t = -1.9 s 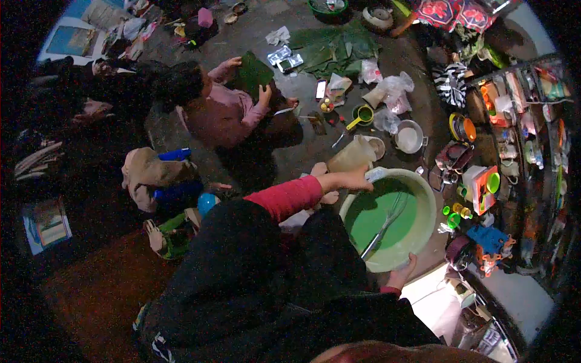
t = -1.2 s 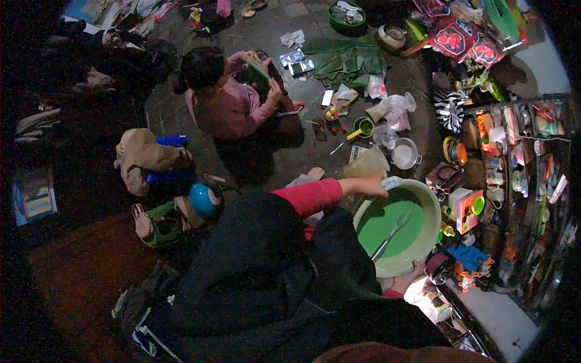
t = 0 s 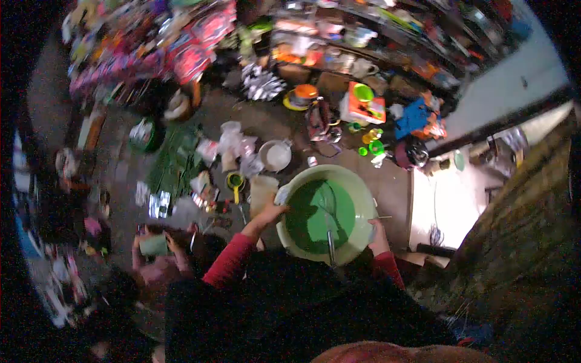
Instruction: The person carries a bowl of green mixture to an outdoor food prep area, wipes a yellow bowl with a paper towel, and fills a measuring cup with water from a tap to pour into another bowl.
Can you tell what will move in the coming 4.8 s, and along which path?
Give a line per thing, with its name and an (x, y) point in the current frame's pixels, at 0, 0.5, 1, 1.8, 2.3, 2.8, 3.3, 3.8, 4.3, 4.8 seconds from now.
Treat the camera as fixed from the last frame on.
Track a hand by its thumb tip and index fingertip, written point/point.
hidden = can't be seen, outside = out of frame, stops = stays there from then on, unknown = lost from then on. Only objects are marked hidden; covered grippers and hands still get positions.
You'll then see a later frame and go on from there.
large pale yellow mixing bowl with whisk: (326, 215) (388, 183) (432, 167) (470, 171) (485, 189) (496, 214) (507, 223) (513, 231) (518, 247) (519, 263)
beige plastic pitcher: (263, 193) (342, 148) (406, 128) (454, 137) (477, 157) (492, 186) (507, 200) (515, 213) (521, 231) (523, 249)
left hand: (289, 208)/(284, 193) (359, 166)/(356, 155) (419, 143)/(413, 135) (466, 153)/(461, 151) (485, 170)/(480, 168) (499, 197)/(492, 194) (508, 209)/(506, 209) (515, 220)/(513, 220) (520, 237)/(519, 237) (522, 254)/(521, 255)
right hand: (370, 224)/(367, 219) (421, 198)/(413, 196) (455, 187)/(449, 187) (483, 189)/(478, 187) (493, 209)/(489, 208) (499, 235)/(496, 233) (510, 239)/(507, 238) (513, 246)/(511, 245) (517, 260)/(515, 258) (517, 273)/(516, 272)

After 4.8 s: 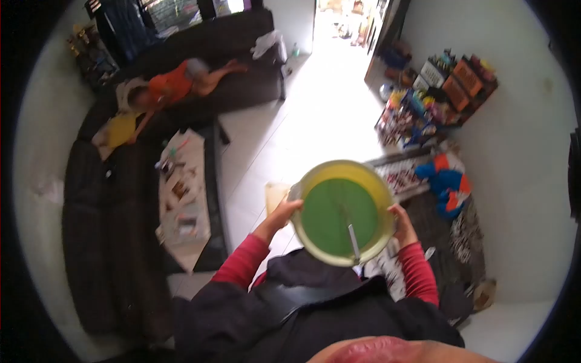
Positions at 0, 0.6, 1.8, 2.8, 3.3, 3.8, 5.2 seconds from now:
large pale yellow mixing bowl with whisk: (343, 213) (356, 67) (350, 6) outside outside outside outside
beige plastic pitcher: (277, 197) (315, 57) (331, 2) outside outside outside outside
left hand: (300, 203)/(303, 194) (331, 59)/(333, 59) (337, 3)/(337, 4) outside outside outside outside
right hand: (390, 209)/(383, 205) (385, 69)/(380, 72) (364, 7)/(363, 9) outside outside outside outside

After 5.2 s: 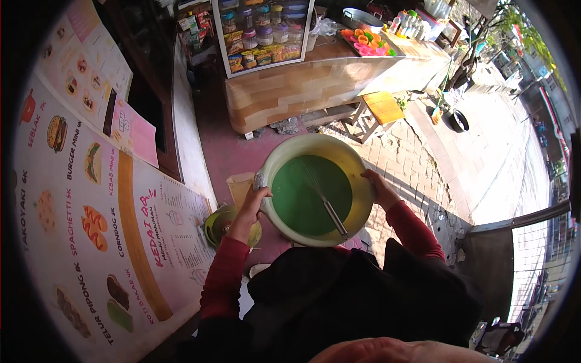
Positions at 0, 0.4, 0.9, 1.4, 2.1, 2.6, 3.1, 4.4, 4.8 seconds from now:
large pale yellow mixing bowl with whisk: (317, 190) (322, 124) (349, 73) (354, 55) (346, 40) (342, 32) (339, 28) stops
beige plastic pitcher: (241, 191) (257, 116) (298, 67) (311, 60) (314, 49) (319, 41) (318, 41) (341, 9) outside
left hand: (268, 189)/(269, 188) (280, 117)/(282, 117) (318, 69)/(318, 71) (328, 58)/(327, 59) (330, 48)/(326, 48) (333, 38)/(329, 39) (332, 37)/(326, 39) (350, 21)/(351, 15) (315, 28)/(314, 27)
right hand: (364, 172)/(356, 176) (366, 116)/(358, 121) (381, 70)/(376, 75) (377, 45)/(373, 51) (359, 29)/(356, 33) (351, 23)/(349, 27) (346, 16)/(343, 20) (345, 12)/outside outside

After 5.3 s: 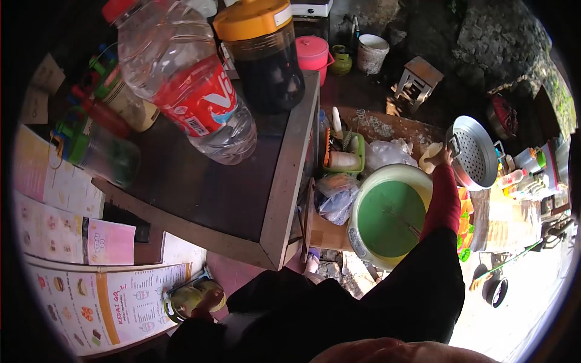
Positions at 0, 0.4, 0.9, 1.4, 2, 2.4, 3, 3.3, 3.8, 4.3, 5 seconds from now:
left hand: (223, 293)/(223, 293) (216, 306)/(216, 305) outside outside outside (138, 355)/(139, 354) (111, 310)/(112, 309) (91, 275)/(92, 274) (91, 265)/(93, 267) (77, 208)/(78, 208) (73, 185)/(74, 186)
right hand: (426, 161)/(444, 141) (439, 125)/(451, 128) outside (103, 359)/(100, 358) outside (81, 325)/(80, 325) (66, 305)/(67, 304) (58, 281)/(60, 281) (43, 229)/(44, 228) (42, 192)/(42, 191) (72, 162)/(73, 161)

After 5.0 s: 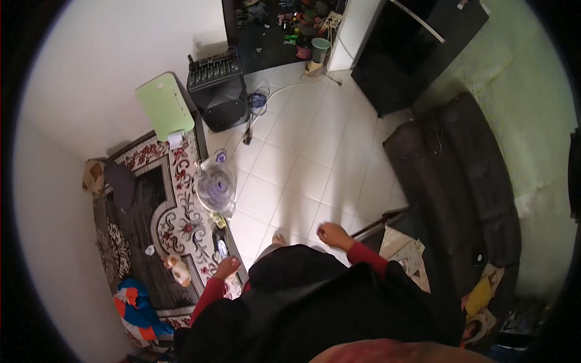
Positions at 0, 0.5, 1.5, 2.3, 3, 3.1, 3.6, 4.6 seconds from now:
left hand: (242, 265)/(239, 264) (290, 117)/(288, 120) outside outside (236, 3)/(234, 6) stops
right hand: (317, 233)/(320, 232) (330, 116)/(328, 118) outside (294, 3)/(295, 4) (284, 6)/(285, 7) (277, 4)/(279, 5) outside (250, 11)/(250, 12)

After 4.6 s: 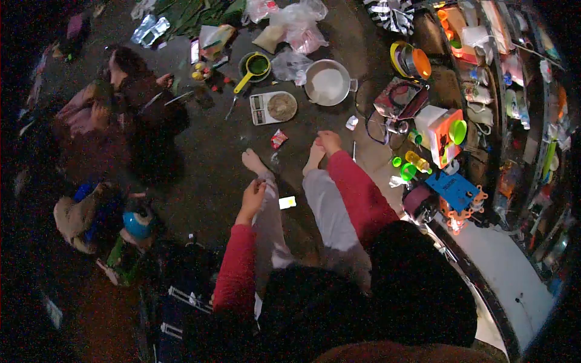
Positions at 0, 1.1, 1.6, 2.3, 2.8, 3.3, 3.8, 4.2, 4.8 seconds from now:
clear plastic measuring cup: hidden (326, 86) (329, 85) (353, 80) (342, 84) (337, 85) (342, 83) (347, 78) (396, 118)
metal mesh strainer: (406, 60) (406, 60) (406, 60) (406, 60) (404, 58) (400, 60) (403, 57) (414, 59) (407, 137)
left hand: (266, 183)/(267, 180) (298, 153)/(295, 149) (303, 147)/(304, 145) (355, 91)/(347, 96) (346, 91)/(341, 94) (340, 92)/(338, 96) (342, 88)/(341, 94) (350, 83)/(345, 90) (395, 133)/(383, 124)
right hand: (317, 130)/(318, 132) (333, 83)/(334, 84) (335, 85)/(338, 87) (360, 93)/(360, 88) (402, 52)/(405, 51) (400, 54)/(399, 53) (413, 49)/(415, 49) (420, 66)/(421, 68) (410, 170)/(418, 169)

